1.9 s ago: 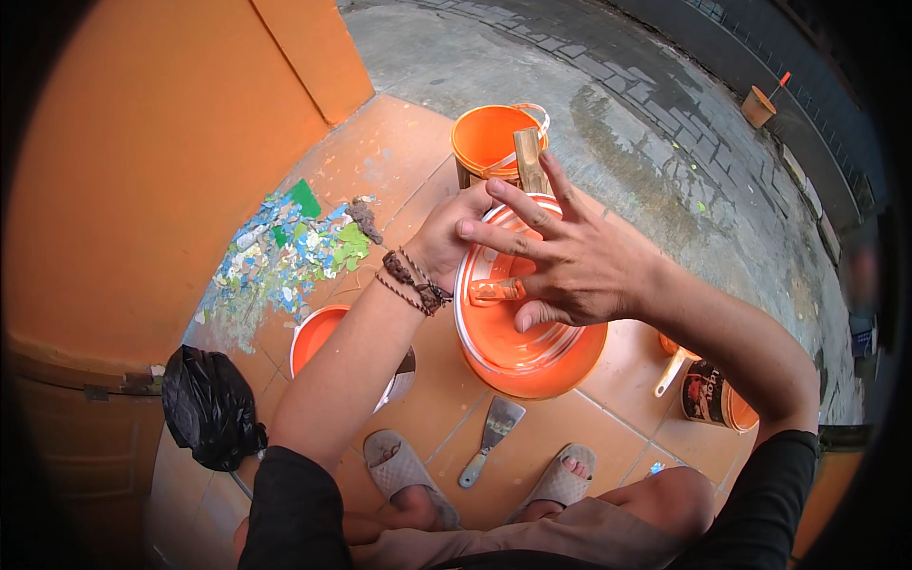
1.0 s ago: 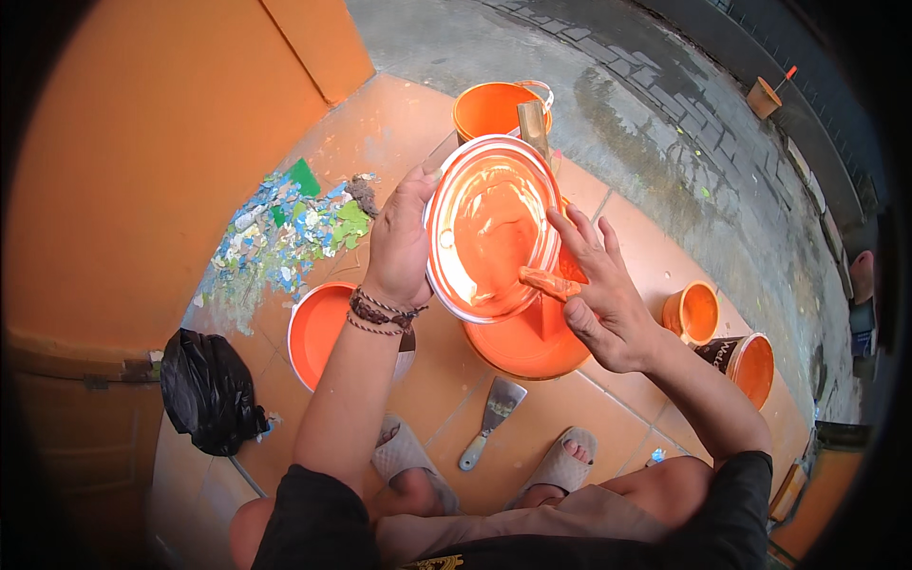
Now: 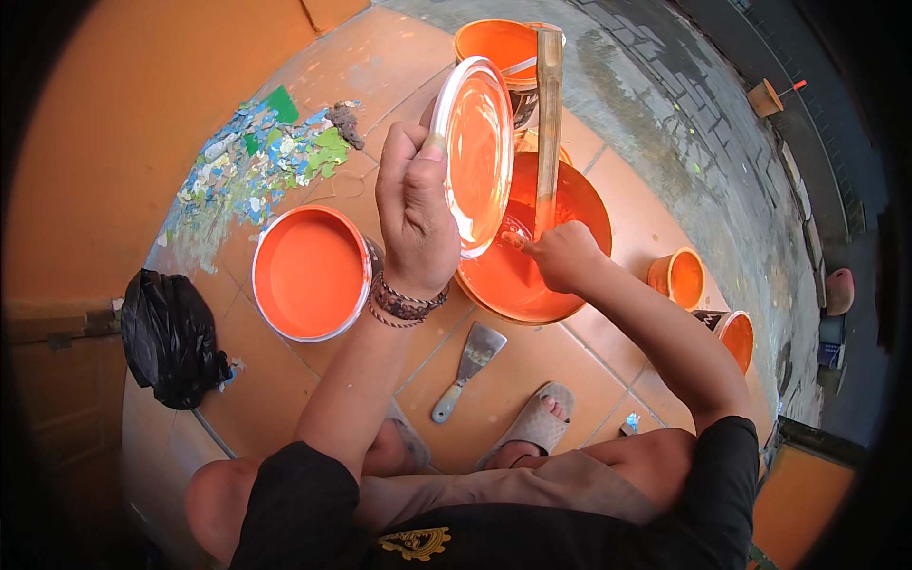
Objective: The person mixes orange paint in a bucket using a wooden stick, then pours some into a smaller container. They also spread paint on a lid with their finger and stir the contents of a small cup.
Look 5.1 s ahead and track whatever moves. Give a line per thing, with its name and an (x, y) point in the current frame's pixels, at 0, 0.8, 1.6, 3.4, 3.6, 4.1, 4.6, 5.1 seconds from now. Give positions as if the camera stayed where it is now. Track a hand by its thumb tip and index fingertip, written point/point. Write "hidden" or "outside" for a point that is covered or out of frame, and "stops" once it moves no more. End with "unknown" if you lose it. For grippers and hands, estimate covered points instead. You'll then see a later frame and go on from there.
white paint lid coated in orange paint: (473, 157) (465, 157) (489, 163) (491, 165) (459, 152) (440, 139) (459, 145) (464, 147)
left hand: (429, 142)/(445, 168) (415, 137)/(433, 155) (421, 140)/(444, 153) (437, 153)/(455, 167) (401, 141)/(421, 153) (381, 123)/(400, 139) (379, 125)/(402, 134) (381, 135)/(403, 144)
right hand: (552, 256)/(512, 235) (571, 264)/(564, 254) (544, 257)/(535, 227) (580, 254)/(536, 214) (571, 262)/(538, 240) (567, 252)/(540, 239) (558, 268)/(534, 240) (563, 258)/(549, 230)

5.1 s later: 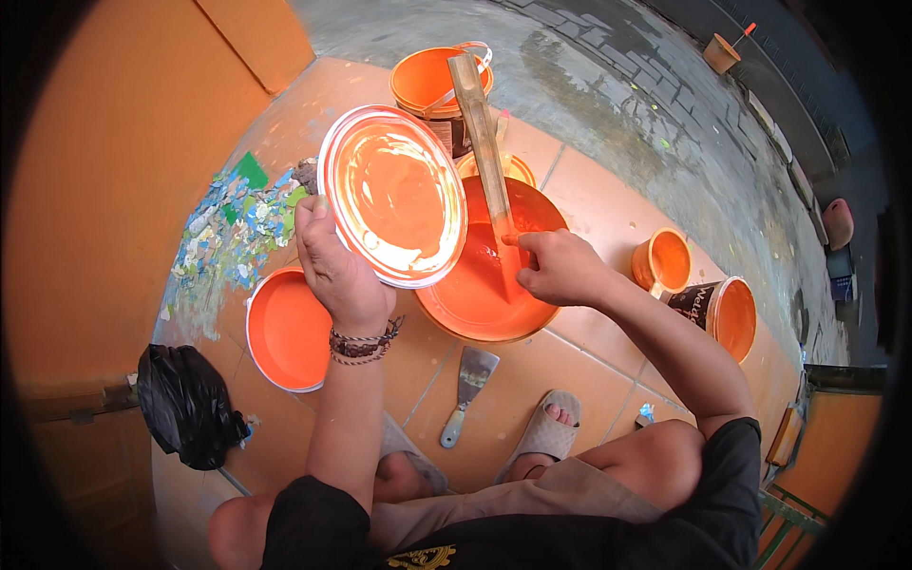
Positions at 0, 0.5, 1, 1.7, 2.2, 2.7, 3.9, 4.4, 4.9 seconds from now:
white paint lid coated in orange paint: (392, 195) (392, 191) (379, 193) (375, 195) (411, 196) (413, 196) (368, 189) (346, 188) (399, 202)
left hand: (315, 204)/(337, 206) (319, 203)/(343, 206) (314, 203)/(339, 209) (315, 208)/(338, 210) (345, 216)/(369, 216) (364, 235)/(378, 229) (355, 262)/(358, 245) (319, 247)/(336, 233) (343, 248)/(369, 234)
right hand: (526, 273)/(511, 247) (529, 269)/(495, 252) (542, 265)/(542, 267) (544, 279)/(522, 256) (507, 273)/(497, 246) (487, 300)/(470, 256) (534, 236)/(526, 238) (491, 280)/(494, 284) (487, 262)/(463, 231)

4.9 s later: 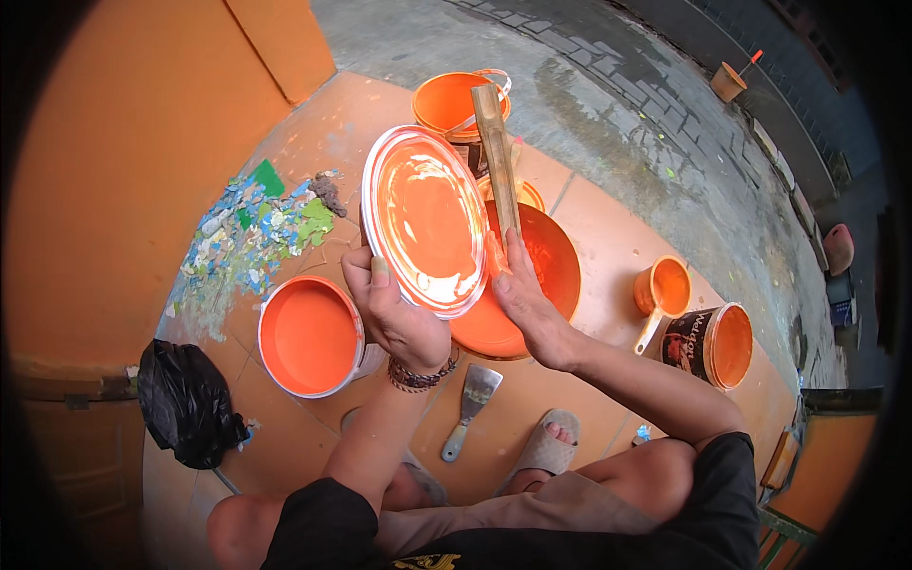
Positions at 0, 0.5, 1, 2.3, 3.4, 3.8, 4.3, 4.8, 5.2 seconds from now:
white paint lid coated in orange paint: (426, 221) (453, 229) (445, 230) (327, 205) (273, 175) (286, 178) (300, 176) (390, 206) (383, 215)
left hand: (371, 260)/(396, 249) (417, 289)/(428, 268) (436, 291)/(435, 282) (314, 243)/(327, 236) (244, 198)/(261, 197) (245, 212)/(266, 200) (254, 201)/(277, 197) (352, 215)/(368, 218) (340, 225)/(359, 227)
right hand: (503, 282)/(479, 252) (511, 262)/(509, 242) (494, 270)/(485, 257) (517, 301)/(496, 282) (476, 299)/(480, 301) (450, 304)/(444, 297) (476, 309)/(455, 291) (498, 316)/(488, 294) (492, 311)/(483, 300)

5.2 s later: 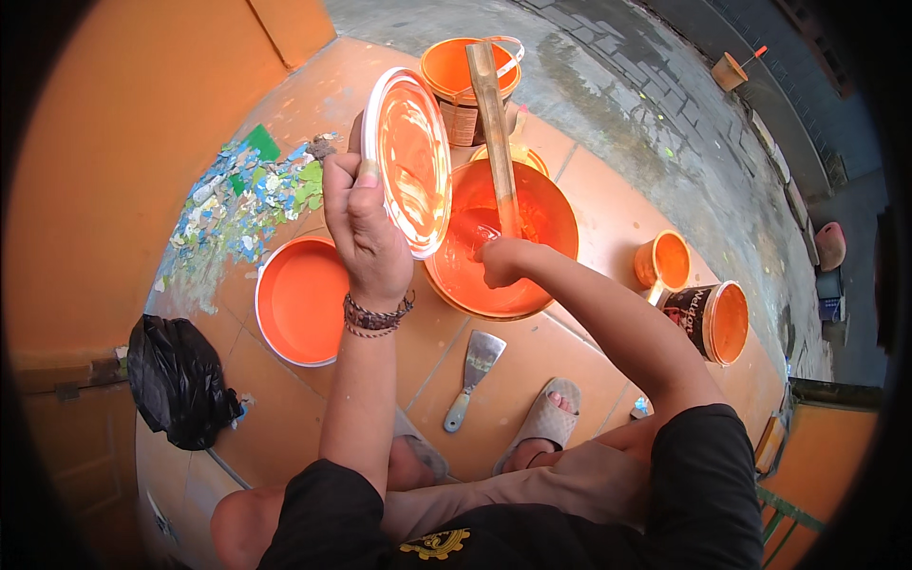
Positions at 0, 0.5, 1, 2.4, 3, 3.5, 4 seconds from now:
white paint lid coated in orange paint: (408, 162) (397, 180) (417, 182) (438, 188) (445, 199) (465, 222) (468, 212)
left hand: (361, 171)/(380, 176) (343, 191)/(362, 188) (352, 202)/(368, 186) (381, 199)/(403, 199) (376, 179)/(401, 172) (392, 170)/(429, 163) (390, 162)/(431, 157)
right hand: (497, 276)/(486, 265) (489, 261)/(484, 233) (458, 279)/(461, 207) (451, 217)/(466, 211) (443, 240)/(459, 199) (454, 268)/(463, 217) (498, 284)/(467, 210)

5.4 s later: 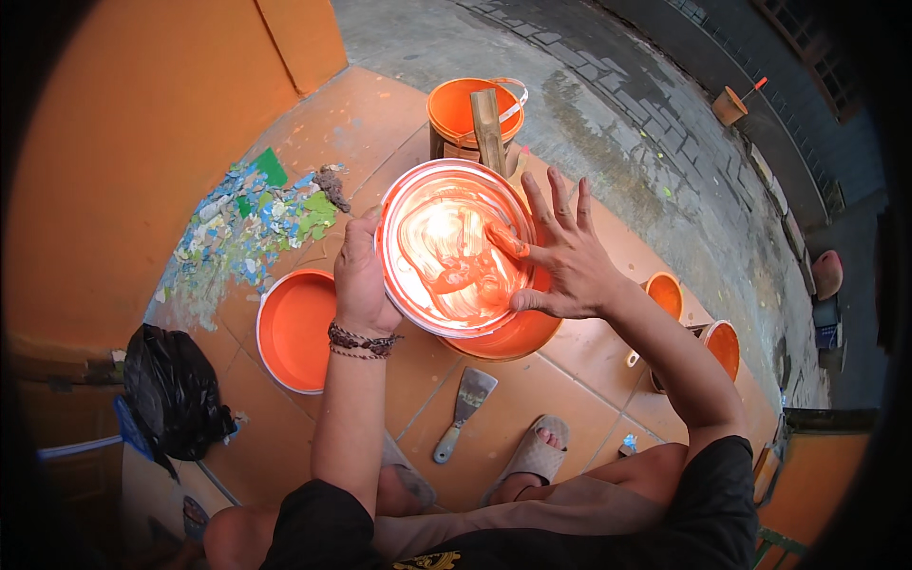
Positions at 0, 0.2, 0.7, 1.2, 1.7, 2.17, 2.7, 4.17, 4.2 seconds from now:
white paint lid coated in orange paint: (456, 248) (455, 246) (453, 243) (460, 239) (456, 245) (455, 247) (451, 249) (285, 190) (284, 190)
right hand: (508, 311)/(500, 241) (508, 322)/(498, 250) (506, 293)/(507, 219) (507, 272)/(516, 211) (493, 316)/(497, 252) (483, 314)/(489, 292) (481, 311)/(487, 313) (546, 297)/(510, 293) (548, 298)/(515, 294)

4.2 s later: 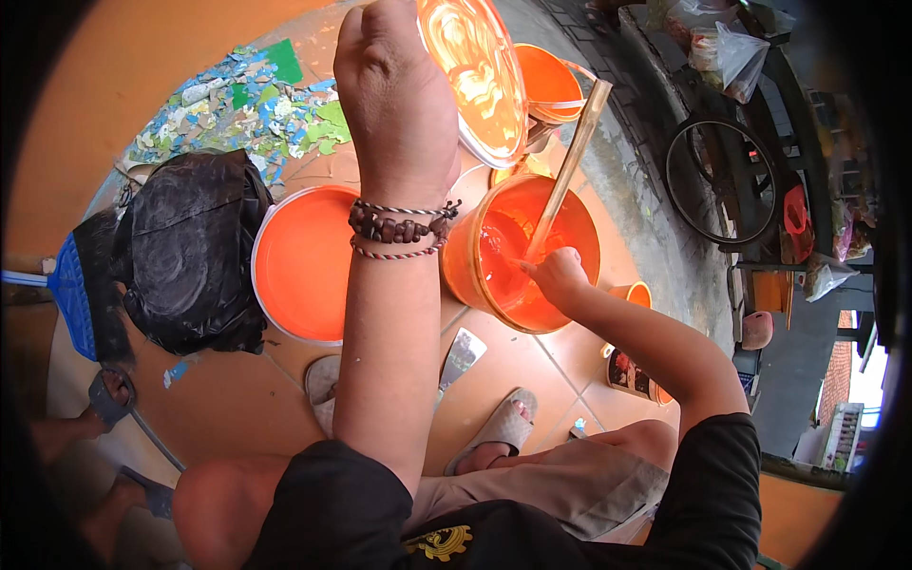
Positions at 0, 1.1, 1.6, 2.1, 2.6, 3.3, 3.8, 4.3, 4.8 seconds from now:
white paint lid coated in orange paint: (469, 74) (485, 58) (489, 53) (492, 56) (481, 60) (485, 66) (570, 125) (560, 153) (566, 171)
left hand: outside outside outside outside/(448, 10) outside/(437, 20) (416, 21)/(446, 11) (499, 52)/(531, 65) (489, 72)/(535, 77) (508, 85)/(554, 98)
right hand: (554, 274)/(520, 261) (533, 255)/(544, 256) (556, 252)/(563, 253) (562, 247)/(567, 239) (551, 242)/(540, 244) (578, 235)/(557, 241) (632, 216)/(621, 158) (640, 217)/(609, 174) (616, 269)/(590, 234)

